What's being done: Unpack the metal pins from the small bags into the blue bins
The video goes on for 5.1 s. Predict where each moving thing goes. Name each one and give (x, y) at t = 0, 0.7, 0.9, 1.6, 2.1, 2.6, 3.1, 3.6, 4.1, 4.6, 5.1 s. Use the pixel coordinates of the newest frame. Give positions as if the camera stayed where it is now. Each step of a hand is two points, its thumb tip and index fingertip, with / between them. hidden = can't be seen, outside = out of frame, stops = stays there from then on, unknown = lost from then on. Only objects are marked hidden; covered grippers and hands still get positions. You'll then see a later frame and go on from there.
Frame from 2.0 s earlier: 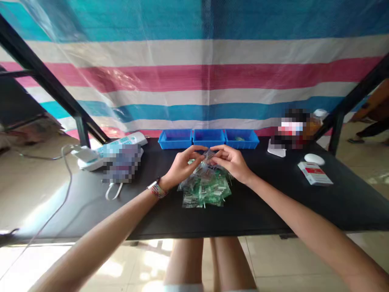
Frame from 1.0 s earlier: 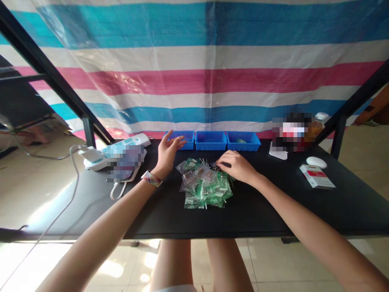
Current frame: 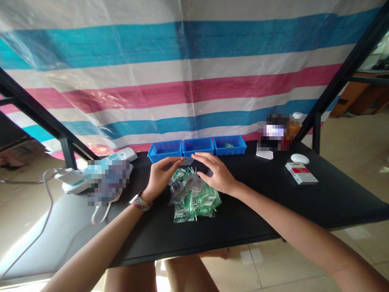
small clear plastic bag: (187, 161) (196, 164) (196, 168) (164, 151) hidden hidden hidden hidden hidden hidden hidden
small clear plastic bag: hidden hidden hidden (214, 177) (210, 173) (195, 166) (190, 168) (189, 169) (193, 165) (166, 148) hidden
small clear plastic bag: hidden hidden hidden hidden hidden hidden hidden hidden hidden (210, 174) (201, 159)
left hand: (182, 162)/(182, 160) (191, 174)/(195, 167) (190, 174)/(194, 170) (159, 150)/(160, 148) (166, 157)/(168, 154) (188, 171)/(188, 157) (188, 170)/(188, 160) (185, 169)/(189, 165) (187, 169)/(190, 165) (167, 146)/(162, 141) (188, 167)/(192, 157)
right hand: (199, 172)/(190, 158) (198, 168)/(197, 154) (198, 169)/(196, 157) (220, 179)/(212, 178) (213, 175)/(209, 175) (197, 164)/(196, 158) (196, 173)/(189, 160) (194, 165)/(192, 166) (196, 161)/(195, 157) (218, 175)/(214, 175) (204, 156)/(208, 160)

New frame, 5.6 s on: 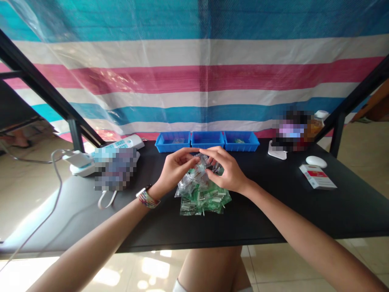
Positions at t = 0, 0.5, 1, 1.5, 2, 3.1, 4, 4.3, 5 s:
small clear plastic bag: (202, 160) (203, 159) (186, 146) hidden hidden hidden hidden hidden hidden
small clear plastic bag: hidden hidden (217, 167) (217, 166) (208, 164) (203, 163) (173, 144) hidden hidden
small clear plastic bag: hidden hidden hidden hidden hidden hidden hidden (199, 176) (206, 167)
left hand: (199, 160)/(199, 153) (195, 164)/(200, 154) (184, 145)/(184, 146) (165, 142)/(168, 139) (202, 172)/(206, 165) (198, 167)/(202, 156) (175, 145)/(170, 135) (176, 148)/(176, 142) (203, 175)/(208, 171)
right hand: (208, 170)/(198, 154) (210, 158)/(207, 160) (217, 158)/(217, 158) (219, 164)/(224, 165) (210, 162)/(215, 159) (207, 161)/(206, 164) (204, 181)/(200, 180) (205, 179)/(204, 183) (208, 160)/(206, 161)

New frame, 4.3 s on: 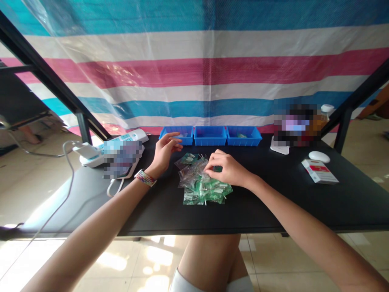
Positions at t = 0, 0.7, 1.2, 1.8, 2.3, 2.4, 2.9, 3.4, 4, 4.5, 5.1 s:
small clear plastic bag: (201, 168) (208, 158) (205, 156) (206, 151) (171, 133) (173, 133) hidden hidden hidden hidden hidden
small clear plastic bag: hidden hidden hidden hidden (202, 169) (202, 169) (209, 155) (205, 155) (207, 153) (178, 133) hidden
left hand: (179, 141)/(180, 135) (205, 166)/(210, 162) (204, 157)/(203, 152) (200, 155)/(202, 151) (169, 132)/(165, 128) (168, 131)/(167, 129) (190, 149)/(191, 133) (203, 155)/(203, 154) (200, 159)/(209, 150) (180, 136)/(178, 130) (189, 148)/(189, 134)
right hand: (207, 171)/(206, 175) (211, 152)/(208, 153) (213, 158)/(205, 157) (213, 151)/(209, 146) (210, 170)/(205, 170) (209, 170)/(205, 170) (213, 150)/(213, 150) (212, 160)/(205, 150) (209, 156)/(207, 152) (208, 180)/(202, 173) (208, 164)/(205, 158)

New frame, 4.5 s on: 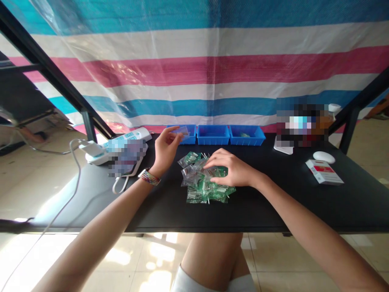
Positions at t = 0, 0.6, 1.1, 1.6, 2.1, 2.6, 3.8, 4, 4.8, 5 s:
small clear plastic bag: (202, 168) (205, 161) (210, 154) (210, 152) (198, 142) hidden hidden hidden hidden hidden
small clear plastic bag: hidden hidden hidden hidden hidden (204, 167) (208, 158) (212, 154) (177, 132) hidden
left hand: (184, 134)/(181, 129) (192, 147)/(192, 132) (206, 153)/(202, 151) (203, 155)/(206, 144) (196, 143)/(196, 143) (177, 132)/(176, 125) (206, 154)/(206, 152) (203, 158)/(211, 148) (176, 131)/(180, 134) (178, 134)/(179, 129)
right hand: (211, 179)/(205, 172) (211, 163)/(208, 157) (217, 159)/(210, 144) (214, 151)/(213, 154) (215, 158)/(212, 159) (210, 170)/(209, 173) (214, 157)/(212, 159) (215, 151)/(214, 153) (210, 170)/(210, 174) (213, 159)/(213, 164)

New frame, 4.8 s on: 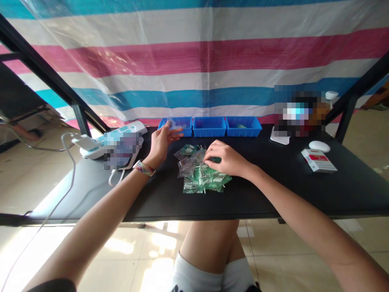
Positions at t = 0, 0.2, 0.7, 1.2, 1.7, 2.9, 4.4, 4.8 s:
small clear plastic bag: (201, 158) (203, 155) (210, 142) (207, 148) (200, 147) (174, 123) hidden hidden
small clear plastic bag: hidden hidden hidden hidden hidden (196, 160) (206, 148) (201, 142)
left hand: (171, 123)/(175, 126) (173, 126)/(173, 122) (175, 132)/(174, 123) (204, 150)/(204, 149) (200, 144)/(202, 144) (171, 123)/(170, 124) (201, 151)/(204, 148) (202, 146)/(202, 148)
right hand: (206, 162)/(205, 166) (208, 150)/(208, 155) (215, 136)/(215, 141) (210, 143)/(204, 143) (207, 153)/(200, 155) (203, 163)/(196, 161) (210, 143)/(206, 140) (211, 151)/(198, 143)

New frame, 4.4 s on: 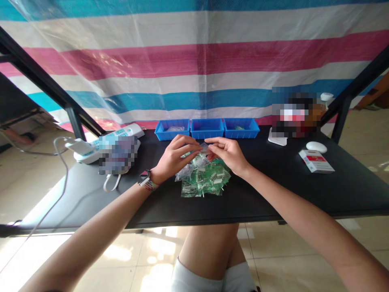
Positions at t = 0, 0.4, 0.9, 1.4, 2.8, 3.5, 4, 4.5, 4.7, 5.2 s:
small clear plastic bag: hidden hidden hidden hidden (204, 151) (200, 153) (202, 151) (174, 127) hidden hidden
left hand: (199, 154)/(202, 151) (200, 149)/(200, 150) (199, 154)/(203, 145) (197, 150)/(195, 149) (200, 162)/(211, 162) (198, 151)/(200, 151) (197, 154)/(204, 148) (172, 127)/(171, 123) (172, 128)/(169, 120) (181, 140)/(181, 130)
right hand: (208, 145)/(204, 142) (209, 153)/(196, 146) (204, 150)/(203, 152) (207, 148)/(205, 156) (205, 148)/(203, 155) (205, 154)/(202, 154) (204, 148)/(204, 155) (199, 171)/(192, 167) (199, 171)/(193, 166) (200, 169)/(197, 167)

